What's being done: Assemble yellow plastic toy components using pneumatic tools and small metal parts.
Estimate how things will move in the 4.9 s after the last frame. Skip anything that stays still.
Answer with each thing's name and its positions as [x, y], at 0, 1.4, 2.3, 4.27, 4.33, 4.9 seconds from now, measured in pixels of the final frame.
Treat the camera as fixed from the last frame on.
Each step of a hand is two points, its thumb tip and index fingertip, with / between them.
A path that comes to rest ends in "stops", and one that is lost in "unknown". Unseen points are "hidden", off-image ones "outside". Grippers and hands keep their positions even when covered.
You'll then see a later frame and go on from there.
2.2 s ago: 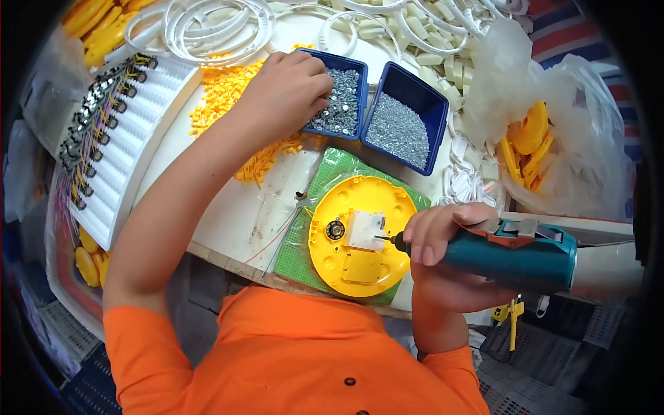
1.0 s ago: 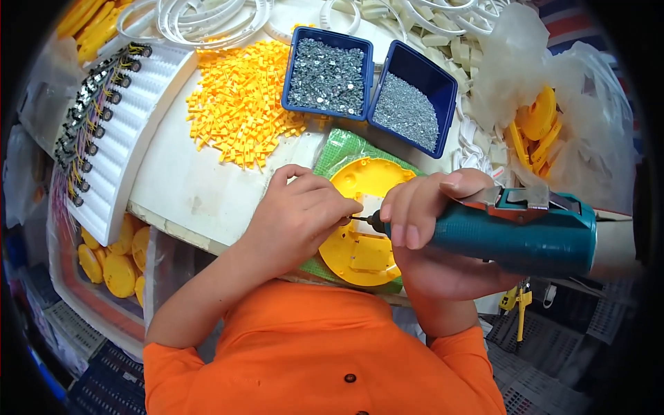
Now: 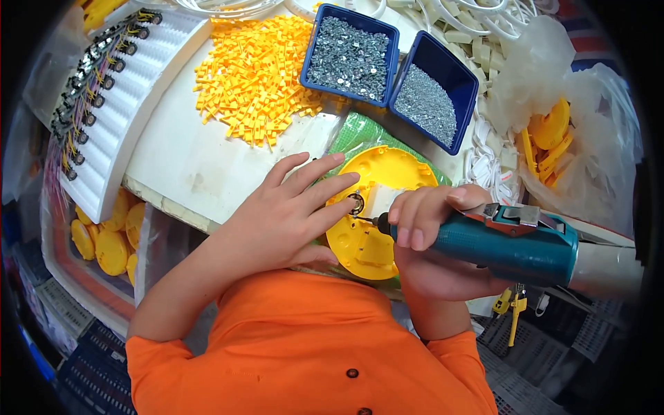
teal electric screwdriver: [498, 245] [567, 198] [596, 194] stops
round yellow toy base with white gearbox: [381, 212] [391, 220] [387, 197] [391, 210] [391, 206] [399, 204]
left hand: [330, 261]/[350, 203] [332, 211]/[326, 167] [308, 215]/[323, 199] [314, 224]/[318, 212] [310, 223]/[315, 210] [323, 216]/[322, 207]
right hand: [529, 264]/[456, 185] [534, 203]/[524, 152] [385, 187]/[382, 172] [407, 234]/[418, 219] [399, 226]/[409, 212] [344, 225]/[352, 201]

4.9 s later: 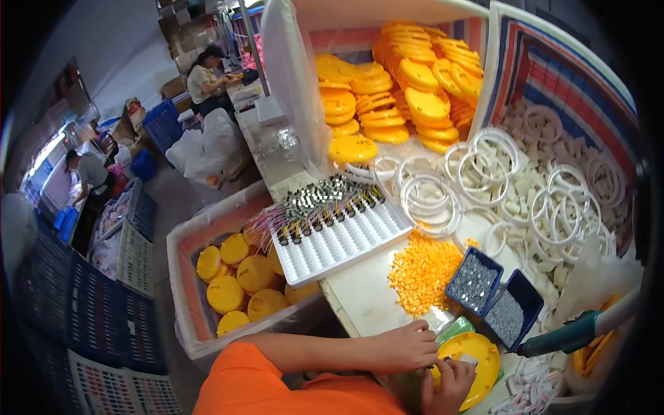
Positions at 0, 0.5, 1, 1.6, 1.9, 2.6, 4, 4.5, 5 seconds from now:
left hand: [419, 365]/[422, 359] [422, 361]/[425, 353] [421, 354]/[421, 345] [406, 346]/[401, 340] [403, 351]/[398, 344] [396, 332]/[389, 327] [418, 379]/[423, 378] [436, 369]/[443, 366] [441, 381]/[445, 368]
right hand: [429, 373]/[440, 360] [430, 367]/[437, 360] [438, 365]/[446, 362] [435, 367]/[438, 365] [426, 371]/[431, 369] [456, 369]/[462, 366] unknown

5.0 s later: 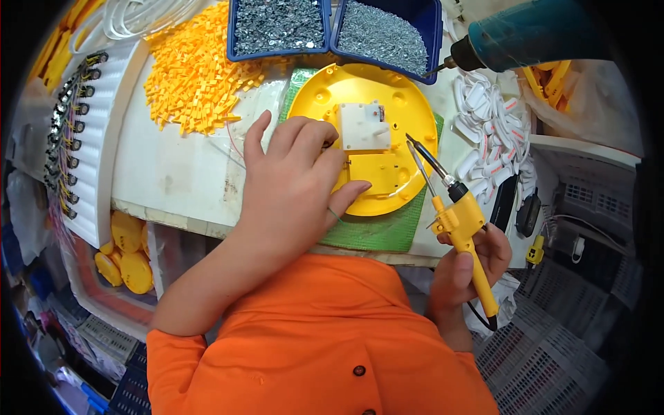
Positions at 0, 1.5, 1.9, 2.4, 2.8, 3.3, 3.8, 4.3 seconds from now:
yellow soldering gun: [463, 226] [438, 236] [411, 236] [408, 236] [414, 237] [405, 237] [416, 239] [429, 238]
left hand: [350, 185]/[338, 163] [328, 183]/[327, 180] [322, 176]/[321, 174] stops
right hand: [462, 258]/[490, 223] [438, 271]/[467, 240] [406, 272]/[438, 246] [402, 266]/[432, 244] [405, 273]/[433, 249] [402, 271]/[431, 247] [409, 274]/[442, 245] [421, 279]/[458, 247]

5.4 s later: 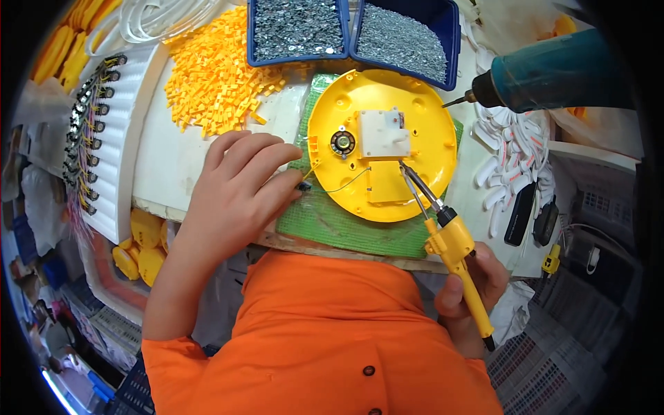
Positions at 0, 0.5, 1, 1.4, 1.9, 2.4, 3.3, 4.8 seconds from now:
yellow soldering gun: [453, 245] [481, 253] [453, 261] [451, 260] [449, 262] [446, 261] [470, 255] [483, 148]
small green circuit board with wires: [303, 187] [290, 169] [301, 184] [307, 187] [304, 187] [303, 186] hidden [285, 196]
left hand: [287, 193]/[291, 177] [178, 183]/[175, 179] [389, 207]/[397, 198] [391, 197]/[397, 192] [390, 195]/[394, 190] [388, 195]/[393, 191] [384, 199]/[393, 186] [217, 143]/[211, 139]
right hand: [448, 287]/[481, 253] [475, 283]/[503, 257] [446, 291]/[475, 270] [442, 288]/[471, 272] [442, 289]/[472, 269] [438, 290]/[469, 270] [457, 288]/[496, 262] [456, 167]/[482, 138]

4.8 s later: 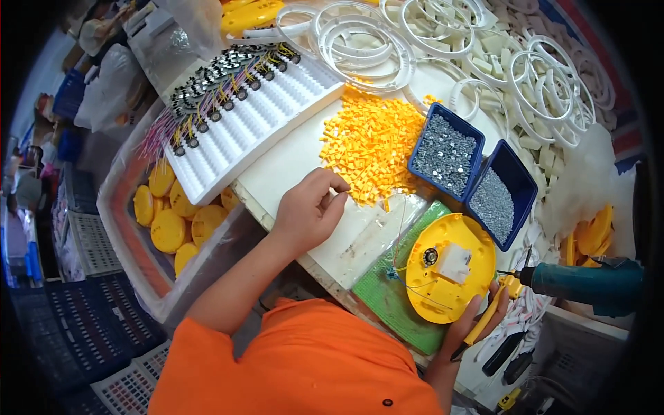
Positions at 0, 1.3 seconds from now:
yellow soldering gun: [502, 295] [482, 358]
right hand: [478, 301]/[505, 288] [466, 388]/[491, 363]

